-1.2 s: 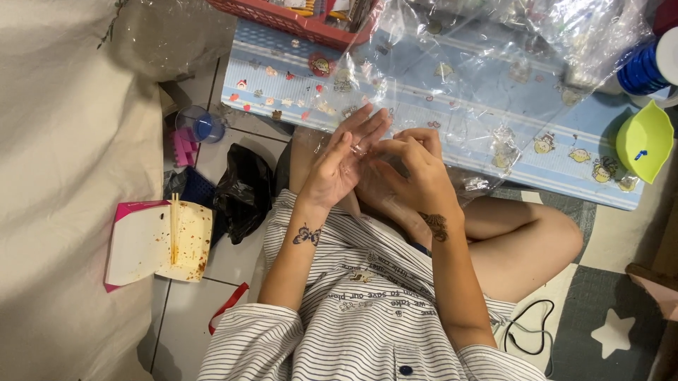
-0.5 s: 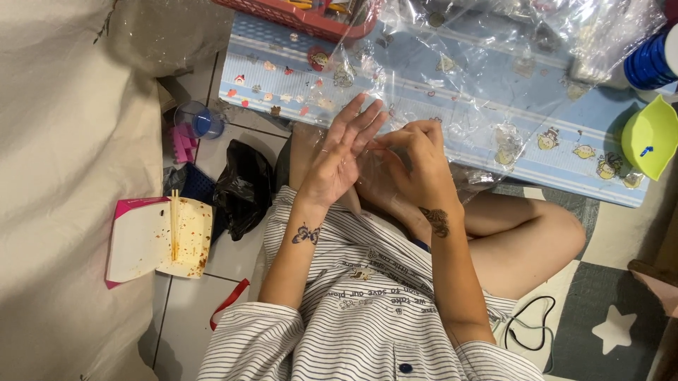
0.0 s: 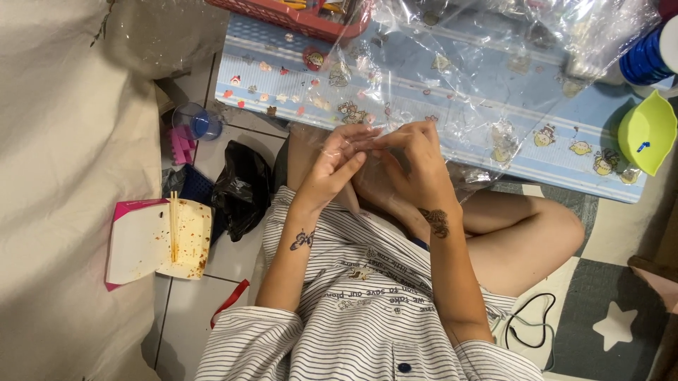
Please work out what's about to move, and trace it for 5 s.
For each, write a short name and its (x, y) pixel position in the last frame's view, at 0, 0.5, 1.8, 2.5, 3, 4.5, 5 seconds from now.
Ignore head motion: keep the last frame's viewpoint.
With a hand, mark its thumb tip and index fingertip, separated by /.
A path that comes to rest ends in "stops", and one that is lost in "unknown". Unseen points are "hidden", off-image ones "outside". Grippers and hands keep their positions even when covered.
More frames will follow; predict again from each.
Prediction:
clear plastic wrapping sheet: (441, 93) (444, 98) (446, 96) (443, 96) (441, 97) (432, 96) (426, 93)
left hand: (365, 158)/(370, 128) (364, 156)/(364, 132) (352, 143)/(364, 134) (324, 126)/(339, 92) (326, 130)/(337, 92) (342, 138)/(361, 105) (340, 136)/(363, 104)
right hand: (381, 149)/(380, 144) (379, 162)/(382, 149) (381, 161)/(380, 150) (375, 167)/(375, 150) (375, 165)/(378, 149) (387, 165)/(377, 166) (361, 160)/(366, 160)

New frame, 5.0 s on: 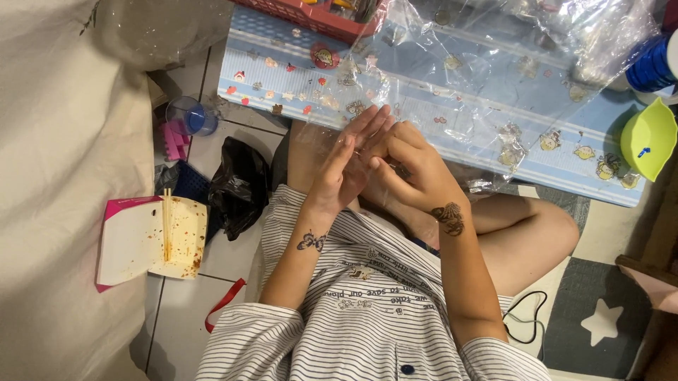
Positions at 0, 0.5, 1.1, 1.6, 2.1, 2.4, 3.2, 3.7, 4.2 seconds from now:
left hand: (350, 136)/(373, 104) (346, 135)/(374, 105) (361, 144)/(379, 108) (355, 142)/(374, 109) (364, 148)/(386, 113) (372, 151)/(395, 115) (365, 148)/(383, 110) (365, 149)/(383, 111) (362, 144)/(389, 127)
right hand: (373, 162)/(377, 163) (365, 157)/(363, 155) (367, 156)/(367, 151) (375, 161)/(373, 152) (398, 158)/(385, 147) (416, 155)/(398, 137) (400, 144)/(397, 137) (386, 160)/(396, 153) (389, 168)/(399, 140)

